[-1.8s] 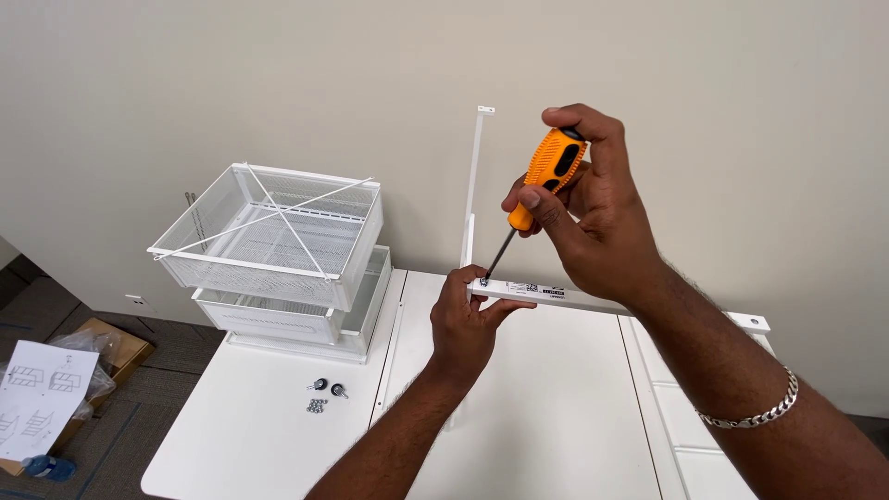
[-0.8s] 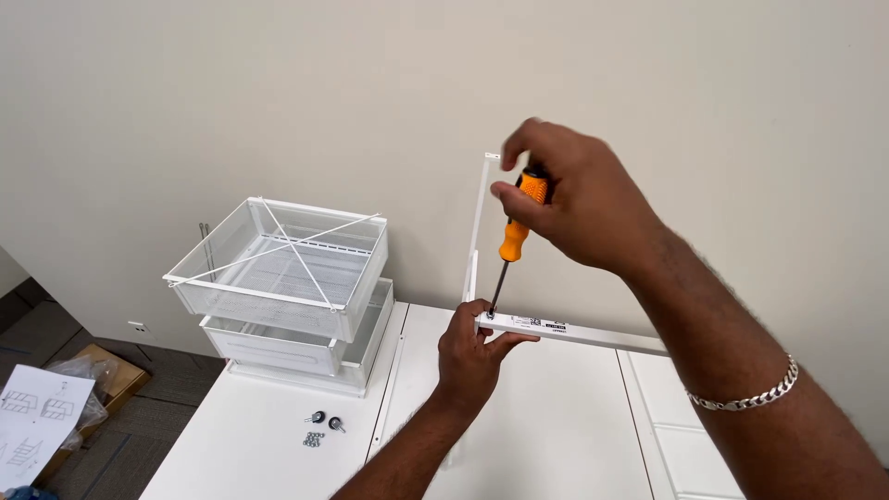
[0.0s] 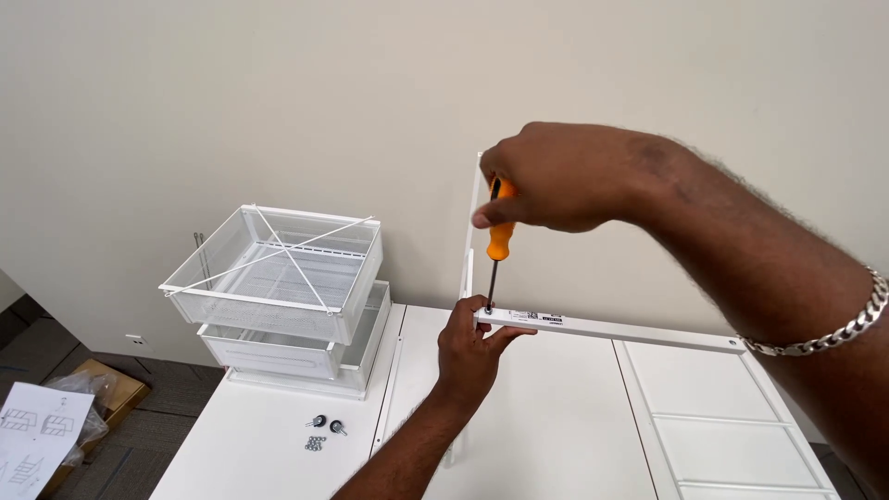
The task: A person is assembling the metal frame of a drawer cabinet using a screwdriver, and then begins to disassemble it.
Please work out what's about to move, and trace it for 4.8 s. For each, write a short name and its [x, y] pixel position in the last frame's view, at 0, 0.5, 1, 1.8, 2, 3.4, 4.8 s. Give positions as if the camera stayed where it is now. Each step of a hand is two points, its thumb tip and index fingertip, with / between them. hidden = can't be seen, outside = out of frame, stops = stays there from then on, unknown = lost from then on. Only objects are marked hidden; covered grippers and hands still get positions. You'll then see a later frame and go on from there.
orange and black screwdriver: [500, 232] [499, 226] [495, 231] [489, 228] [497, 229] [489, 211] [485, 277]
white metal bar with label: [611, 331] [609, 327] [611, 329] [605, 325] [607, 328] [628, 324] [613, 322]
left hand: [528, 332]/[487, 306] [523, 326]/[486, 306] [524, 327]/[488, 307] [523, 328]/[481, 305] [528, 330]/[487, 306] [520, 321]/[484, 303] [515, 318]/[482, 303]
right hand: [487, 215]/[518, 215] [485, 211]/[508, 191] [486, 214]/[500, 200] [471, 209]/[498, 216] [461, 206]/[510, 207] [494, 135]/[471, 170] [474, 127]/[465, 173]

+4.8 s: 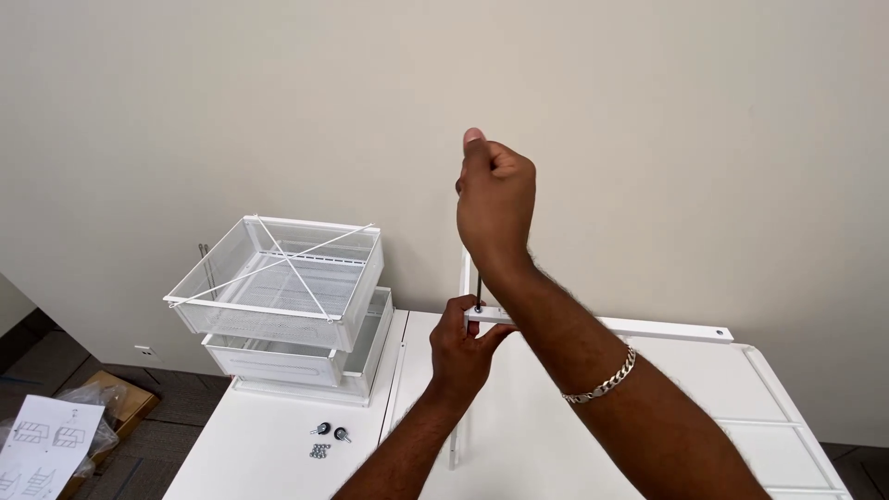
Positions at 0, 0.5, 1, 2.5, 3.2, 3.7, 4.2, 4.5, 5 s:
orange and black screwdriver: [479, 285] [490, 225] [478, 223] [481, 210] [485, 235] [474, 229] [478, 249] [481, 226] [480, 227]
white metal bar with label: [611, 326] [556, 320] [617, 328] [607, 330] [647, 330] [624, 327] [611, 326] [629, 324] [618, 324]
right hand: [464, 137]/[456, 183] [482, 166]/[463, 184] [482, 146]/[458, 169] [484, 161]/[471, 184] [466, 168]/[486, 205] [458, 161]/[439, 143] [452, 144]/[463, 191] [481, 148]/[462, 164] [467, 152]/[467, 193]

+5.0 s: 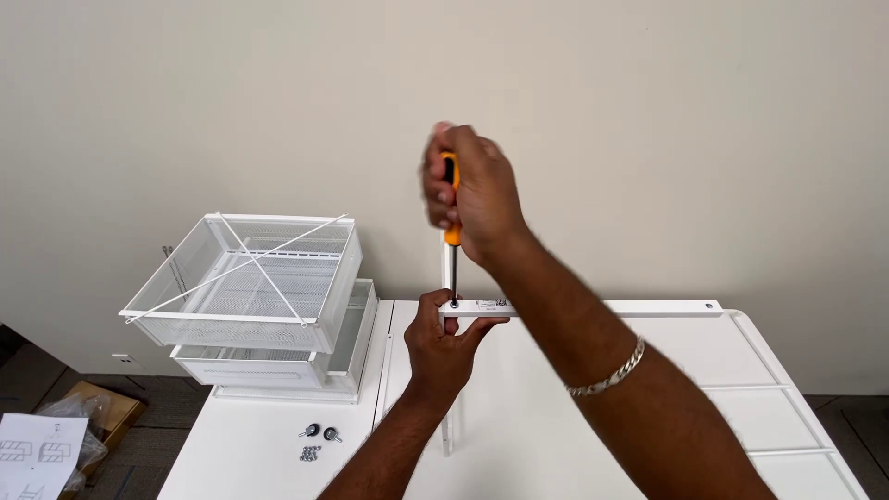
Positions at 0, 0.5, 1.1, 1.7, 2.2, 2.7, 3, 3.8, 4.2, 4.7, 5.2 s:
orange and black screwdriver: [453, 215] [458, 220] [455, 293] [503, 209] [490, 410] [579, 333] [616, 278] [632, 268] [634, 268] [666, 299] [690, 363]
white metal side frame with rails: [447, 268] [446, 268] [443, 275] [441, 270] [436, 279] [448, 320] [489, 331] [514, 327] [512, 324] [524, 341] [533, 349]
white metal bar with label: [608, 307] [536, 306] [576, 302] [576, 304] [557, 309] [463, 318] [392, 336] [368, 288] [369, 285] [383, 290] [399, 202]
small silver screw: [454, 304] [458, 304] [453, 308] [444, 300] hidden hidden hidden [406, 203] [408, 202] [428, 208] [480, 174]
left hand: [497, 317]/[459, 306] [497, 316]/[460, 304] [490, 313]/[456, 299] [488, 312]/[450, 295] [431, 297]/[434, 320] [367, 233]/[368, 252] [395, 206]/[390, 237] [405, 220]/[400, 190] [415, 222]/[409, 194] [385, 313]/[354, 281] [373, 218]/[369, 207]
right hand: [433, 130]/[436, 177] [434, 145]/[395, 152] [469, 123]/[446, 182] [538, 131]/[504, 195] [467, 423]/[476, 432] [546, 327]/[544, 311] [586, 255]/[611, 237] [622, 244]/[617, 256] [621, 243]/[618, 257] [657, 270]/[657, 288] [666, 331]/[661, 339]

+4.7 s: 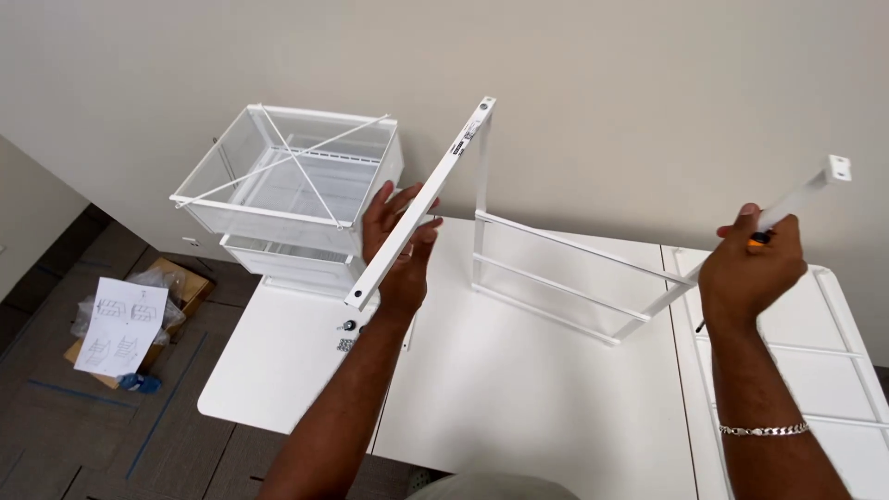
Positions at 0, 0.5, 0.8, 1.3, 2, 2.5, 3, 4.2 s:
orange and black screwdriver: [754, 244] [768, 320] [744, 368] [735, 358] [751, 367] [753, 335] [746, 329] [743, 325]
white metal side frame with rails: [572, 271] [582, 281] [568, 304] [590, 303] [612, 297] [633, 292] [647, 311] [664, 312]
white metal bar with label: [424, 199] [450, 98] [505, 72] [544, 72] [527, 91] [591, 63] [603, 65] [626, 62]
plain white metal bar: [410, 331] [410, 331] [410, 331] [410, 331] [438, 283] [664, 279] [679, 293] [661, 280]
small silver screw: [483, 107] [551, 67] [611, 78] [641, 74] [622, 74] [696, 64] [709, 62] [733, 63]
left hand: [424, 224]/[393, 186] [419, 115]/[415, 102] [466, 71]/[470, 63] [433, 316]/[423, 314] [417, 332]/[410, 321] [465, 305]/[453, 306] [487, 293]/[473, 279] [501, 268]/[489, 254]
right hand: [753, 208]/[746, 231] [748, 281]/[737, 289] [720, 329]/[717, 334] [712, 308]/[703, 318] [715, 324]/[762, 311] [720, 298]/[749, 283] [722, 296]/[731, 282] [711, 303]/[725, 269]

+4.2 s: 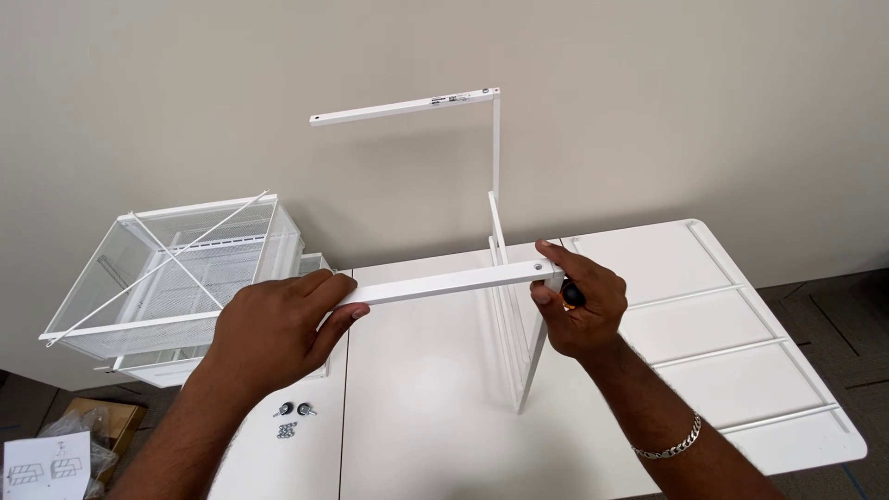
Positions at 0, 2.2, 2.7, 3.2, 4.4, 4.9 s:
orange and black screwdriver: [571, 294] hidden hidden [611, 280] [597, 283] [598, 283]
white metal side frame with rails: [511, 303] hidden hidden [507, 312] [544, 320] [542, 320]
white metal bar with label: [404, 107] hidden hidden hidden [437, 98] [433, 100]
plain white metal bar: [431, 286] hidden hidden [508, 251] [400, 282] [399, 283]
small silver screw: [485, 90] hidden hidden hidden [517, 84] [513, 85]
small silver screw: hidden hidden [224, 423] [131, 335] hidden [564, 255]
left hand: [356, 308]/[347, 298] [291, 430]/[288, 424] [222, 421]/[221, 417] [135, 340]/[106, 346] [557, 254]/[571, 260] [561, 256]/[564, 236]

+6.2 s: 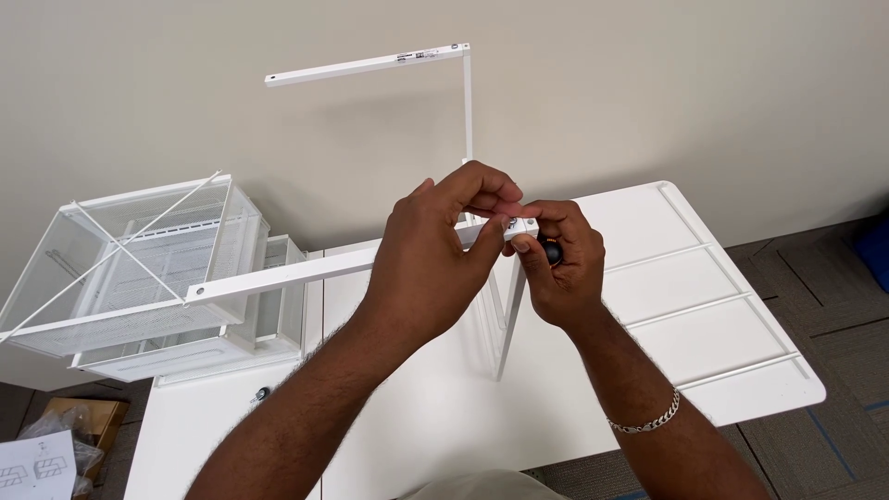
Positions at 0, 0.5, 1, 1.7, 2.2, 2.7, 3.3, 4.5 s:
orange and black screwdriver: [550, 253] [551, 254] [551, 253] [551, 251] [553, 252] [551, 252] [543, 251] [564, 89]
white metal bar with label: [368, 64] [367, 65] [369, 64] [372, 62] [369, 64] [369, 64] [354, 65] [349, 65]
left hand: [501, 219]/[512, 207] [503, 218]/[510, 209] [508, 227]/[512, 206] [509, 220]/[512, 215] [506, 229]/[470, 130] [491, 266]/[451, 230] [513, 232]/[510, 211] [519, 234]/[517, 217]
right hand: [519, 237]/[522, 214] [520, 237]/[521, 215] [521, 234]/[521, 219] [522, 237]/[523, 214] [524, 239]/[515, 219] [524, 236]/[514, 218] [518, 237]/[514, 212] [546, 61]/outside

